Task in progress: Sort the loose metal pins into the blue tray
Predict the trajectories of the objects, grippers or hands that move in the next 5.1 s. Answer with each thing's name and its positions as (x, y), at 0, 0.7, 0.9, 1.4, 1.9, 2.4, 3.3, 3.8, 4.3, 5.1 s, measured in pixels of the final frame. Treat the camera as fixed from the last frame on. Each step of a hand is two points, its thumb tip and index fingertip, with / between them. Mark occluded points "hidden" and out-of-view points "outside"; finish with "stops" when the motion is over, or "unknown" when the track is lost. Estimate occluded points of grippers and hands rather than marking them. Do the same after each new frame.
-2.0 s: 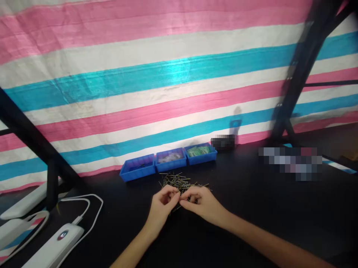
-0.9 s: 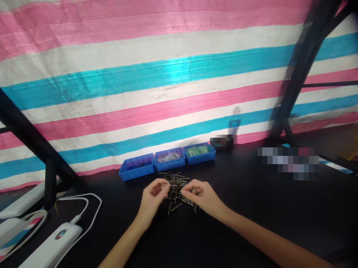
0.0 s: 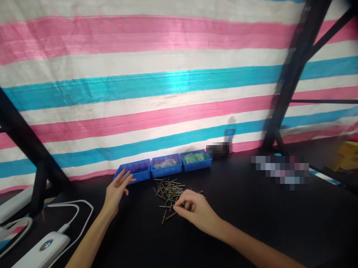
left hand: (134, 177)/(128, 167) (173, 217)/(166, 216) (171, 213)/(168, 214) (173, 212)/(172, 213) (172, 206)/(171, 207) (172, 205)/(171, 205) (174, 207)/(175, 207) (172, 200)/(172, 198) stops
right hand: (177, 209)/(176, 210) (184, 216)/(180, 197) (184, 213)/(180, 200) (183, 212)/(180, 202) (181, 213)/(179, 203) (179, 203)/(179, 204) (180, 200)/(180, 201) (181, 201)/(181, 201) (179, 205)/(179, 205) (180, 202)/(179, 201)

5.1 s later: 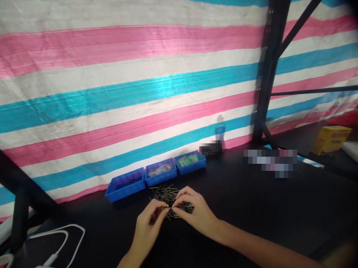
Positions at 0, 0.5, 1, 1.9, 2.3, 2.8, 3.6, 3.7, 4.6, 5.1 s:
thin metal pin: (171, 208) (171, 208) (171, 209) (151, 189) (125, 187) hidden hidden hidden hidden hidden
left hand: (167, 210)/(168, 210) (168, 211)/(168, 210) (170, 211)/(169, 211) (145, 195)/(144, 192) (123, 192)/(121, 188) (144, 194)/(145, 189) (170, 220)/(170, 221) (171, 220)/(171, 221) (173, 217)/(174, 219) (176, 217)/(177, 211)
right hand: (175, 210)/(174, 209) (175, 212)/(173, 211) (175, 209)/(174, 209) (178, 210)/(174, 208) (178, 216)/(172, 216) (177, 232)/(172, 203) (179, 221)/(174, 205) (179, 219)/(175, 205) (178, 204)/(175, 201) (175, 208)/(171, 202)

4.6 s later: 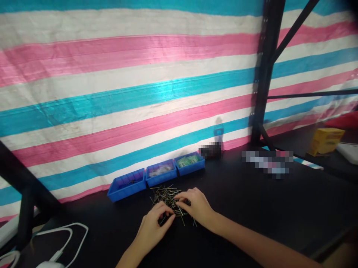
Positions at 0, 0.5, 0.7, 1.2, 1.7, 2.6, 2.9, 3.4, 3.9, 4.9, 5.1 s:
thin metal pin: hidden hidden hidden hidden hidden (171, 204) (168, 199) (170, 203) (170, 201) (136, 185) (129, 185)
left hand: (173, 215)/(173, 217) (176, 215)/(176, 210) (177, 216)/(177, 217) (177, 216)/(178, 214) (177, 214)/(181, 211) (175, 211)/(177, 208) (168, 205)/(168, 204) (169, 207)/(171, 205) (168, 207)/(168, 206) (137, 190)/(135, 187) (128, 189)/(124, 184)
right hand: (177, 203)/(175, 200) (175, 206)/(171, 201) (174, 209)/(170, 205) (174, 208)/(167, 204) (174, 209)/(168, 209) (174, 209)/(167, 203) (173, 210)/(172, 201) (173, 212)/(173, 214) (177, 201)/(172, 201) (179, 207)/(172, 203) (179, 208)/(171, 205)

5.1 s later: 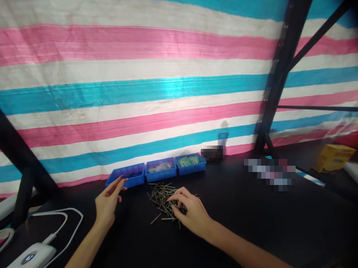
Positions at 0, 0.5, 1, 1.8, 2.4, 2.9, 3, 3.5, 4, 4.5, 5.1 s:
thin metal pin: hidden hidden hidden hidden (169, 206) (169, 207) (169, 206) (167, 206) (123, 178) hidden hidden
left hand: (126, 182)/(123, 177) (132, 182)/(130, 174) (168, 226)/(164, 222) (165, 213)/(168, 214) (167, 210)/(167, 210) (169, 210)/(168, 210) (167, 208)/(167, 209) (164, 206)/(164, 205) (122, 183)/(121, 180) (143, 188)/(142, 177) (170, 221)/(167, 222)
right hand: (176, 207)/(169, 203) (173, 219)/(171, 197) (175, 215)/(172, 203) (175, 209)/(172, 208) (174, 204)/(171, 204) (173, 215)/(170, 214) (173, 213)/(170, 212) (173, 204)/(172, 205) (170, 224)/(165, 219) (169, 226)/(167, 224) (171, 218)/(169, 220)

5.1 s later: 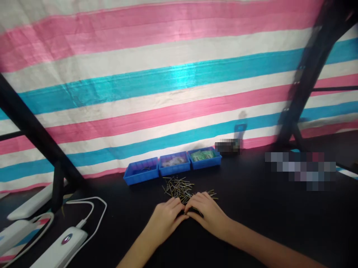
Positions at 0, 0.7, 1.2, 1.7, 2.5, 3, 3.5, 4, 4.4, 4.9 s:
thin metal pin: hidden hidden (183, 206) (187, 205) (140, 172) hidden hidden hidden hidden hidden
left hand: (188, 215)/(185, 216) (190, 218)/(187, 210) (188, 210)/(186, 213) (189, 209)/(190, 205) (139, 175)/(138, 171) (149, 180)/(152, 176) (184, 208)/(181, 208) (184, 206)/(186, 207) (188, 209)/(188, 205) (191, 216)/(189, 212)
right hand: (189, 213)/(187, 214) (189, 212)/(188, 213) (190, 211)/(184, 207) (190, 206)/(185, 206) (189, 218)/(183, 219) (193, 221)/(187, 194) (193, 204)/(190, 198) (191, 203)/(189, 198) (192, 198)/(191, 196) (189, 212)/(185, 211)

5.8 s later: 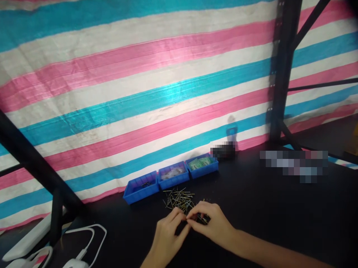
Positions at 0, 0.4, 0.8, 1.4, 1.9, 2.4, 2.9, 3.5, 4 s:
thin metal pin: (186, 219) (188, 215) (187, 210) (167, 194) (140, 191) hidden hidden hidden hidden
left hand: (187, 223)/(189, 224) (188, 222)/(191, 218) (184, 215)/(187, 211) (166, 200)/(167, 195) (138, 193)/(137, 190) (145, 193)/(141, 186) (178, 215)/(178, 216) (186, 222)/(187, 222) (185, 220)/(187, 217)
right hand: (190, 221)/(187, 219) (189, 218)/(188, 213) (191, 211)/(188, 210) (192, 209)/(190, 212) (191, 236)/(186, 240) (192, 239)/(187, 243) (206, 223)/(201, 195) (206, 219)/(206, 206) (200, 217)/(197, 206)

